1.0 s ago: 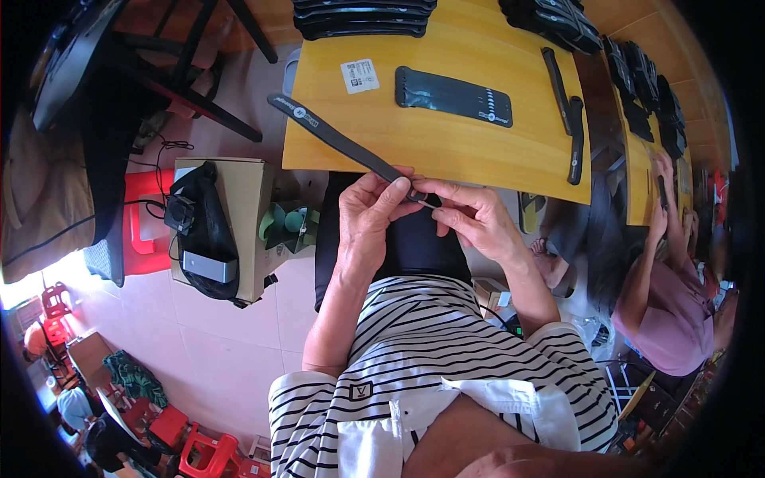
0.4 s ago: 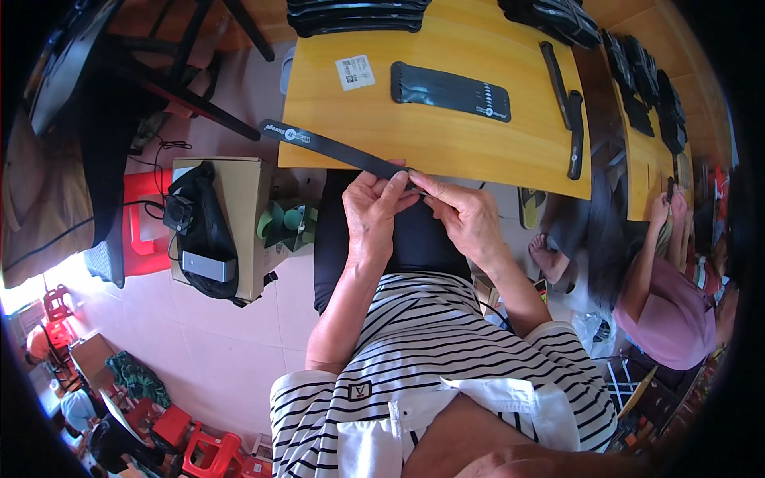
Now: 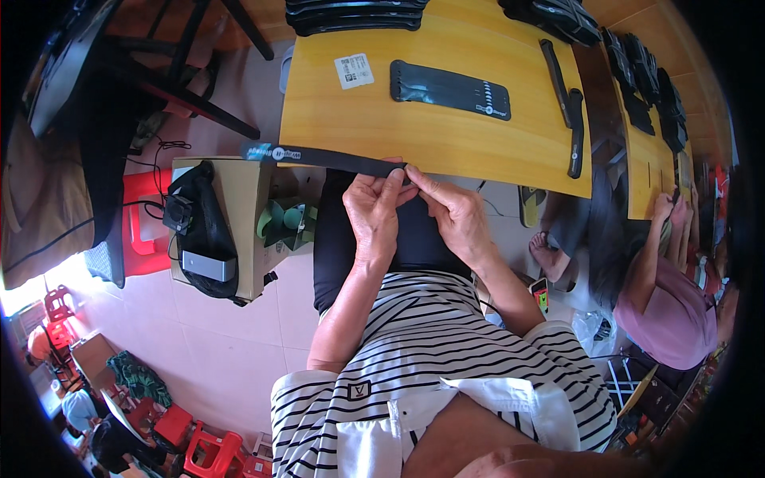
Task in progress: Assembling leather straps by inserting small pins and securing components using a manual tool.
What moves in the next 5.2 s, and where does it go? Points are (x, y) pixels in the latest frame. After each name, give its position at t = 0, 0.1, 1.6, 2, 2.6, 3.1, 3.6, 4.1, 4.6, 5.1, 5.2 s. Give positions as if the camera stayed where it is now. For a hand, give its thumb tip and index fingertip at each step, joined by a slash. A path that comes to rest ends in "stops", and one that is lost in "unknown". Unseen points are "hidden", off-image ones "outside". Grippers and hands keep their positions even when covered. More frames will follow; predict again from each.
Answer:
black strap with white logo: (331, 159) (325, 163) (340, 139) (342, 134) (364, 137) (340, 136) (342, 130) (373, 129) (369, 140) (422, 137) (403, 139)
orange-handled hand tool: hidden hidden hidden hidden (441, 225) (459, 207) (550, 125) (582, 136) stops
left hand: (401, 169)/(400, 159) (398, 170)/(397, 160) (397, 170)/(396, 162) (399, 188)/(388, 191) (391, 192)/(382, 194) (345, 196)/(343, 206) (351, 195)/(355, 205) (384, 201)/(381, 213) (393, 214)/(382, 224) (380, 207)/(382, 223) (388, 205)/(389, 220)
right hand: (423, 197)/(410, 168) (420, 194)/(412, 163) (424, 185)/(411, 167) (416, 196)/(403, 177) (417, 198)/(396, 188) (447, 182)/(425, 168) (548, 127)/(549, 112) (399, 219)/(415, 197) (402, 221)/(413, 212) (424, 204)/(436, 227) (432, 204)/(438, 215)

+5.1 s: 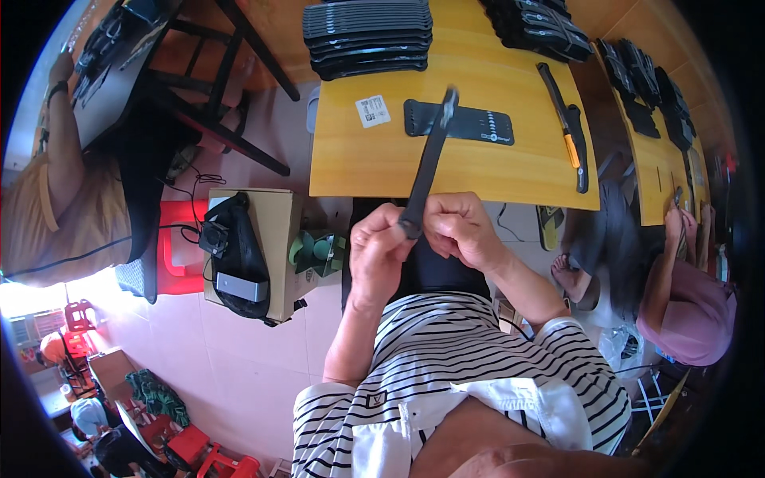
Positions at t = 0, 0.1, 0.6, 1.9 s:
black strap with white logo: (428, 164) (413, 166) (392, 175) (444, 191)
left hand: (396, 223)/(398, 237) (404, 222)/(405, 236) (413, 227)/(409, 240) (435, 191)/(435, 222)
right hand: (433, 219)/(444, 239) (439, 218)/(446, 228) (427, 228)/(434, 228) (463, 180)/(463, 207)

